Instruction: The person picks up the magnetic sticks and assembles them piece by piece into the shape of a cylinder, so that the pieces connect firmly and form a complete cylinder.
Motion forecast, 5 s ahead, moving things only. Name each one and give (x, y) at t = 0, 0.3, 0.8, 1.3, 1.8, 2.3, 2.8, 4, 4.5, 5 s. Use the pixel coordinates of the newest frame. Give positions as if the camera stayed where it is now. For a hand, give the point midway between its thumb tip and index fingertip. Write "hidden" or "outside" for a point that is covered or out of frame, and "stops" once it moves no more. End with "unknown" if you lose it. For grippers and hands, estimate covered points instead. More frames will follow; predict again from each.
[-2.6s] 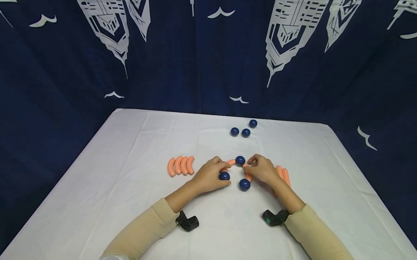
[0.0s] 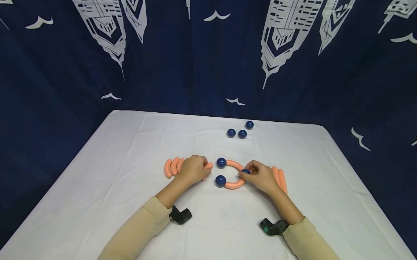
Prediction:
orange curved magnetic stick: (207, 168) (210, 167) (212, 165) (213, 165) (213, 166) (211, 170) (214, 177) stops
left hand: (213, 169) (216, 168) (218, 166) (219, 165) (219, 166) (219, 160) stops
right hand: (247, 172) (246, 172) (246, 173) (245, 173) (244, 173) (243, 169) (240, 161) (271, 163) (288, 171) (290, 177)

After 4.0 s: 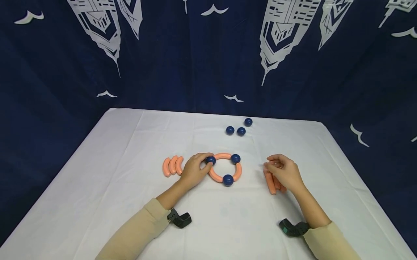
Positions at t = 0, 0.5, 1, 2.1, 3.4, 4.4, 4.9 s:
orange straight magnetic stick: (283, 188) (283, 188) (287, 180) (271, 169) (235, 167) stops
right hand: (271, 161) (287, 169) (289, 174) (273, 164) (240, 163) (237, 167) (246, 155)

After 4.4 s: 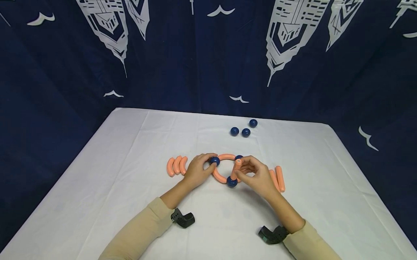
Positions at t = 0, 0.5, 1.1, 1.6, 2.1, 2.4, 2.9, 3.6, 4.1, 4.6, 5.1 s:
orange curved magnetic stick: (218, 176) (218, 176) (218, 176) (217, 171) (216, 167) (216, 164) (215, 154) (219, 153) stops
orange straight magnetic stick: (236, 170) (236, 169) (236, 169) (236, 170) (233, 169) (230, 166) (220, 157) (217, 155) stops
left hand: (221, 159) (221, 159) (229, 167) (240, 182) (237, 181) (233, 177) (222, 167) (220, 164) stops
right hand: (241, 168) (250, 156) (244, 156) (242, 156) (244, 158) (247, 161) (247, 165) (244, 171) (243, 173) (244, 173) (260, 171)

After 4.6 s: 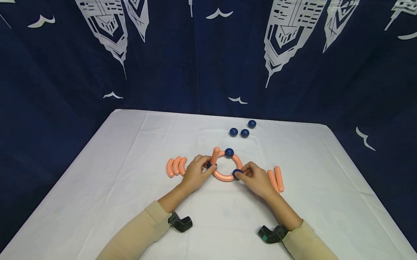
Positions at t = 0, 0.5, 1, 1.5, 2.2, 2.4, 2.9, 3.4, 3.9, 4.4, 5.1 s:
orange straight magnetic stick: (279, 178) (279, 178) (279, 178) (279, 178) (282, 179) (282, 179) (275, 174) (261, 169) (248, 164) (241, 161) (241, 162)
right hand: (243, 173) (259, 171) (278, 169) (285, 172) (285, 177) (285, 176) (277, 169) (263, 166) (253, 162) (249, 160) (247, 161)

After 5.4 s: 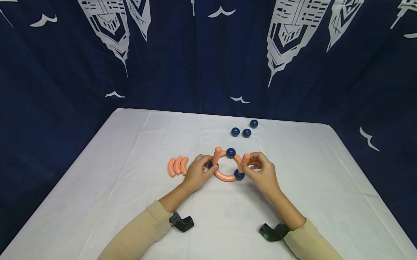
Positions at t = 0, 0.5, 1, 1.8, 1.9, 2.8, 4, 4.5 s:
orange curved magnetic stick: (222, 153) (222, 153) (222, 154) (224, 157) (225, 158) (224, 159) (229, 159) (231, 160)
orange straight magnetic stick: (244, 163) (244, 163) (244, 165) (239, 172) (238, 174) (234, 175) (228, 174) (223, 173)
right hand: (249, 162) (244, 171) (244, 173) (238, 182) (237, 183) (245, 168) stops

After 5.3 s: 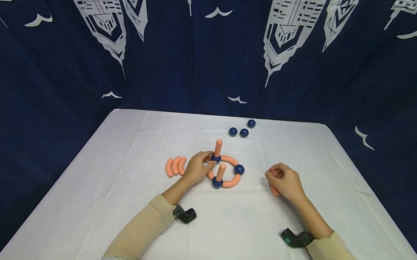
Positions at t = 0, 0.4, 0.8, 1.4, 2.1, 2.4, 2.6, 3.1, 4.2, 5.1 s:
orange straight magnetic stick: (274, 188) (272, 183) (271, 182) (255, 165) (242, 158) stops
left hand: (220, 157) (220, 157) (220, 157) (220, 157) (220, 157) (220, 157) (220, 157) (218, 160) (225, 179) (225, 180)
right hand: (273, 172) (276, 178) (274, 177) (260, 161) (249, 156) (246, 157) (246, 157) (244, 165) (242, 167) (262, 134)

